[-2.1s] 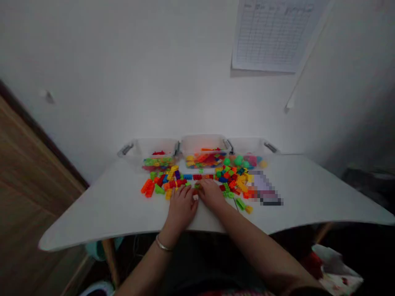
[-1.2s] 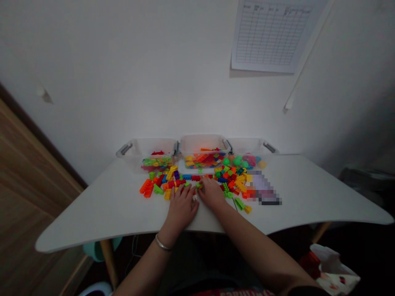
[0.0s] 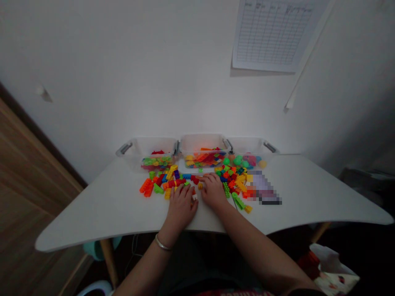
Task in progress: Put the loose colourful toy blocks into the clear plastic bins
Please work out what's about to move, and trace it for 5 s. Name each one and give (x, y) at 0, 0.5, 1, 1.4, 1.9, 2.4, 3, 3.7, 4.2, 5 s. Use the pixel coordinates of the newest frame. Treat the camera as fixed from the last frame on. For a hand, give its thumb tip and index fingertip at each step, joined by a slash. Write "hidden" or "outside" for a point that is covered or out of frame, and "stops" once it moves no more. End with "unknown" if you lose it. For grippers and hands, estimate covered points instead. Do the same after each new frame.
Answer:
small yellow block: (201, 186) (201, 186) (203, 186) (205, 185) (213, 159) (210, 148) hidden hidden hidden hidden
right hand: (205, 188)/(199, 180) (201, 185)/(198, 180) (203, 188)/(201, 183) (206, 188)/(203, 186) (209, 159)/(211, 156) (207, 145)/(210, 147) (208, 145)/(211, 148) (224, 151)/(220, 149) (214, 188)/(212, 179) (213, 183)/(210, 181)

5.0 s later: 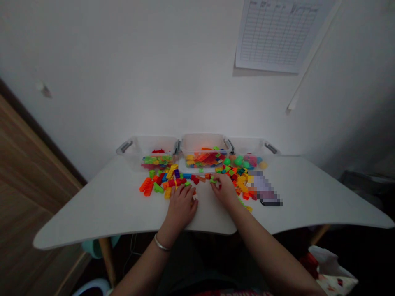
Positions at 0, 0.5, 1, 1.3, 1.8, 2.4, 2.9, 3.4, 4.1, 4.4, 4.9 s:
light green block: (214, 182) (230, 144) (219, 150) stops
thin pale orange block: (201, 178) (201, 178) (201, 178) (201, 178) (201, 178) (203, 184) (203, 185) (202, 185) (229, 144) (225, 147) hidden
right hand: (213, 183)/(211, 181) (228, 145)/(228, 141) (220, 157)/(221, 144) (218, 166)/(221, 151) (207, 192)/(201, 177) (206, 188)/(204, 186) (206, 187)/(206, 185) (206, 185)/(203, 188) (230, 145)/(227, 144) (229, 155)/(224, 148) (224, 160)/(224, 147)

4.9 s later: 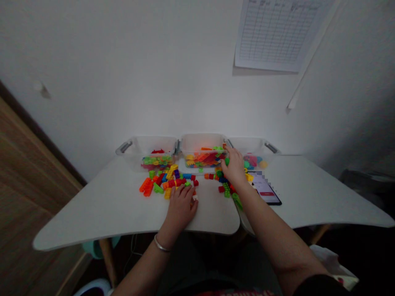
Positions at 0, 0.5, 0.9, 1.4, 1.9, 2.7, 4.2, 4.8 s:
small orange block: (194, 192) (194, 192) (195, 193) (197, 190) (201, 186) (212, 145) hidden hidden
small white block: (195, 197) (195, 197) (195, 197) (195, 197) (195, 197) (195, 197) (199, 196) (203, 195)
right hand: (224, 160)/(224, 147) (203, 195)/(196, 187) (200, 196)/(194, 191) (202, 193)/(194, 189) (201, 186)/(199, 183) (210, 146)/(209, 145) (200, 200)/(196, 193) (203, 198)/(201, 193)

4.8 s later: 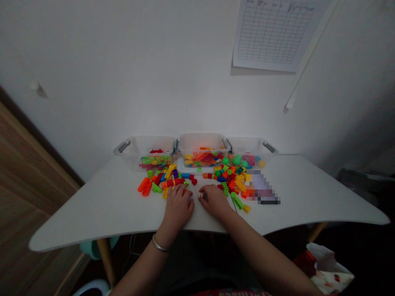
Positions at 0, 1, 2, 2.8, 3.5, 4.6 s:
small white block: (201, 194) (215, 145) hidden hidden hidden hidden
small red block: (194, 182) (194, 182) (194, 182) (194, 181) (201, 187) (215, 150)
right hand: (201, 197)/(200, 193) (213, 142)/(215, 146) (220, 154)/(214, 152) (199, 195)/(192, 180) (201, 189)/(197, 185) (214, 147)/(215, 151)

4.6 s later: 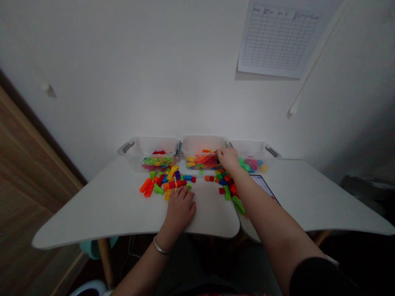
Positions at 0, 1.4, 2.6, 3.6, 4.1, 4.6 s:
salmon orange block: (207, 178) (206, 179) (204, 184) (223, 149) (221, 154) hidden
right hand: (217, 150)/(218, 154) (202, 192)/(196, 181) (203, 189)/(197, 186) (222, 146)/(221, 146) (220, 150)/(219, 155) (219, 168)/(216, 160)

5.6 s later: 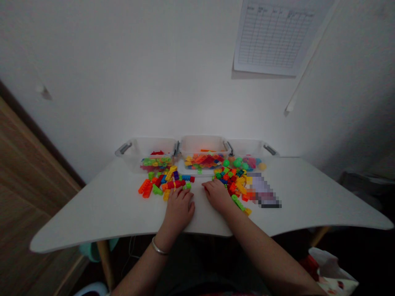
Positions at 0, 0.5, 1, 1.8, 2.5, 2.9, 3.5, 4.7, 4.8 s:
red square block: (204, 185) (208, 187) (223, 152) (217, 153) hidden hidden hidden hidden hidden
dark red square block: (220, 188) (220, 188) (220, 188) (220, 188) (218, 188) (217, 187) (211, 190) (215, 142) (211, 147)
right hand: (206, 188)/(202, 185) (207, 189)/(206, 186) (223, 153)/(220, 149) (215, 151)/(213, 152) (209, 191)/(205, 183) (218, 189)/(213, 183) (213, 192)/(206, 188) (212, 143)/(210, 139) (209, 147)/(206, 143)

